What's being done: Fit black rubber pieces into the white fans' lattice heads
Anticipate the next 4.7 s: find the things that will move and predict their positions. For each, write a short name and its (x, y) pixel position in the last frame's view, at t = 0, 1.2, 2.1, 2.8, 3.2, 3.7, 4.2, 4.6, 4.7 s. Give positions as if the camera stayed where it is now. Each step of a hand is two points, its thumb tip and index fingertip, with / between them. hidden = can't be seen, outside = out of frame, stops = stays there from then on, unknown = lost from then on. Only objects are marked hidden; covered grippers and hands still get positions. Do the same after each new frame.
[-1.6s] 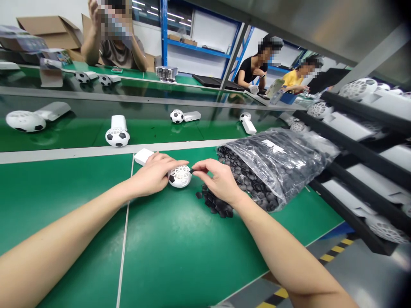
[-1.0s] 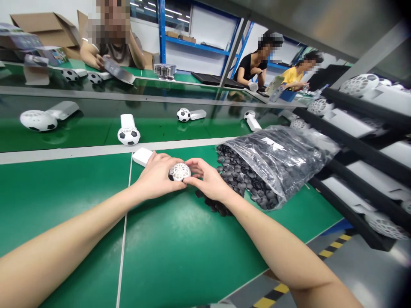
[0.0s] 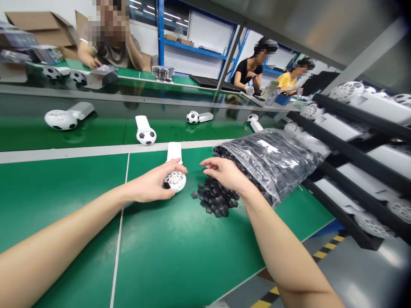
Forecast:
white handheld fan with soccer-ball head: (175, 171) (169, 172) (172, 171) (171, 175) (169, 175) (143, 148) outside stops
white handheld fan with soccer-ball head: (67, 116) (67, 116) (67, 116) (67, 116) (67, 116) (67, 116) (67, 116) (167, 103) (176, 108)
left hand: (173, 191)/(187, 175) (179, 188)/(185, 175) (164, 191)/(177, 169) (177, 198)/(181, 173) (177, 189)/(178, 175) (138, 168)/(138, 151) (134, 126)/(126, 112) (163, 131)/(164, 125) (161, 136)/(164, 132)
right hand: (205, 171)/(201, 168) (183, 185)/(190, 181) (196, 190)/(191, 193) (181, 186)/(173, 191) (176, 185)/(181, 180) (202, 177)/(208, 174) (209, 174)/(207, 177) (200, 172)/(200, 177) (202, 171)/(199, 174)

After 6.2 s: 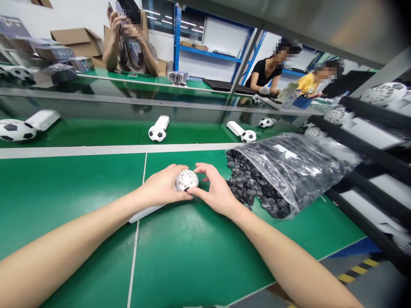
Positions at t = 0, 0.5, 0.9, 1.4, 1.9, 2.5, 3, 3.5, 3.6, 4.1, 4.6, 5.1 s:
white handheld fan with soccer-ball head: (181, 183) (185, 184) (179, 175) (179, 175) (177, 174) (179, 175) (184, 177) (185, 174) (186, 174) (185, 173) (188, 173) (192, 174)
left hand: (192, 197)/(190, 172) (185, 193)/(189, 170) (168, 177)/(188, 165) (176, 188)/(187, 163) (192, 190)/(187, 165) (192, 189)/(190, 169) (193, 197)/(192, 173) (185, 196)/(195, 174) (183, 196)/(195, 174) (195, 195)/(197, 177) (192, 194)/(197, 179) (182, 192)/(194, 177)
right hand: (190, 190)/(192, 174) (202, 171)/(200, 166) (208, 174)/(206, 175) (204, 173)/(199, 173) (192, 183)/(191, 183) (194, 182)/(200, 177) (214, 188)/(213, 187) (203, 185)/(199, 183) (202, 185)/(198, 184) (199, 187)/(191, 190) (193, 185)/(200, 179) (226, 180)/(222, 181)

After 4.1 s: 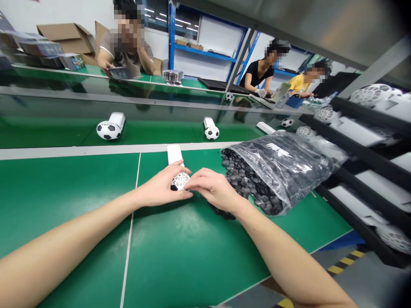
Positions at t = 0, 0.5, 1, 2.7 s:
white handheld fan with soccer-ball head: (179, 173) (181, 171) (185, 173) (119, 116)
left hand: (190, 194)/(192, 177) (187, 193)/(192, 179) (177, 192)/(189, 177) (126, 126)/(118, 121)
right hand: (193, 186)/(186, 190) (188, 185)/(195, 178) (221, 179)/(217, 180) (204, 190)/(205, 180)

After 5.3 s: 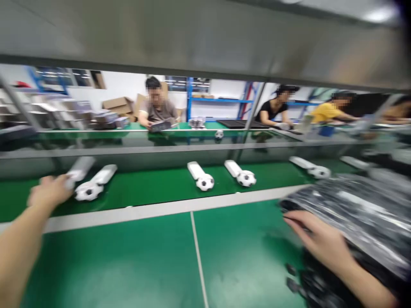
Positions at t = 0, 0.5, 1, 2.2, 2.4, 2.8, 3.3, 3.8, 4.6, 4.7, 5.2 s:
white handheld fan with soccer-ball head: hidden hidden (200, 249) (264, 266) (258, 265) (240, 252) (246, 254) (251, 257) (252, 259) (248, 255) (253, 251)
right hand: (288, 225)/(285, 220) (285, 236)/(276, 231) (296, 251)/(286, 246) (280, 279)/(266, 245) (294, 227)/(294, 227) (300, 236)/(298, 232) (294, 285)/(279, 283) (280, 278)/(280, 272) (282, 266)/(272, 248) (289, 256)/(286, 252) (296, 275)/(294, 270)

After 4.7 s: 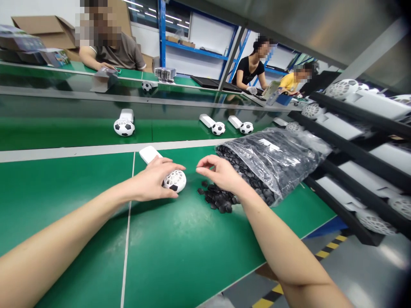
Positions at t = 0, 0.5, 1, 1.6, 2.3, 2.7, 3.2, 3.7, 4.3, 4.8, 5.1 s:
white handheld fan with soccer-ball head: (169, 175) (174, 172) (173, 171) (173, 171) (172, 170) (172, 170) (172, 170) (174, 170) (183, 176) stops
left hand: (179, 199)/(184, 170) (170, 193)/(184, 172) (179, 192)/(185, 172) (178, 193)/(187, 174) (185, 191)/(187, 176) (182, 189)/(184, 175) (183, 190)/(185, 174) (186, 194)/(182, 171) (172, 193)/(186, 178) (180, 195)/(187, 177) (183, 191)/(185, 178)
right hand: (196, 172)/(197, 171) (204, 186)/(203, 184) (208, 186)/(204, 187) (191, 179)/(185, 179) (184, 185)/(184, 184) (185, 183)/(183, 187) (183, 184)/(182, 184) (197, 181)/(202, 176) (196, 183)/(190, 182) (183, 188)/(176, 189) (180, 186)/(178, 190)

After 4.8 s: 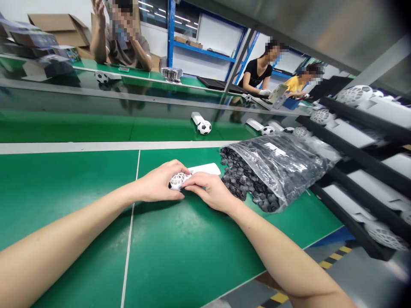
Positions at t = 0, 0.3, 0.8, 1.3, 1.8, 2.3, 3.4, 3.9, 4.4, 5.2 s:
white handheld fan with soccer-ball head: (189, 176) (189, 176) (187, 176) (189, 176) (196, 168) (137, 138) (160, 117) stops
left hand: (183, 195)/(191, 177) (186, 191)/(189, 178) (187, 189)/(189, 180) (187, 188)/(188, 179) (179, 181)/(187, 163) (153, 156)/(152, 142) (152, 141)/(144, 124) (153, 141)/(142, 125) (152, 140)/(140, 126) (151, 141)/(141, 129)
right hand: (186, 188)/(180, 189) (184, 186)/(182, 190) (184, 185)/(188, 186) (185, 184)/(188, 185) (214, 160)/(215, 155) (210, 172)/(207, 174) (216, 218)/(213, 176) (203, 177)/(204, 160) (255, 165)/(272, 158) (226, 172)/(229, 162)

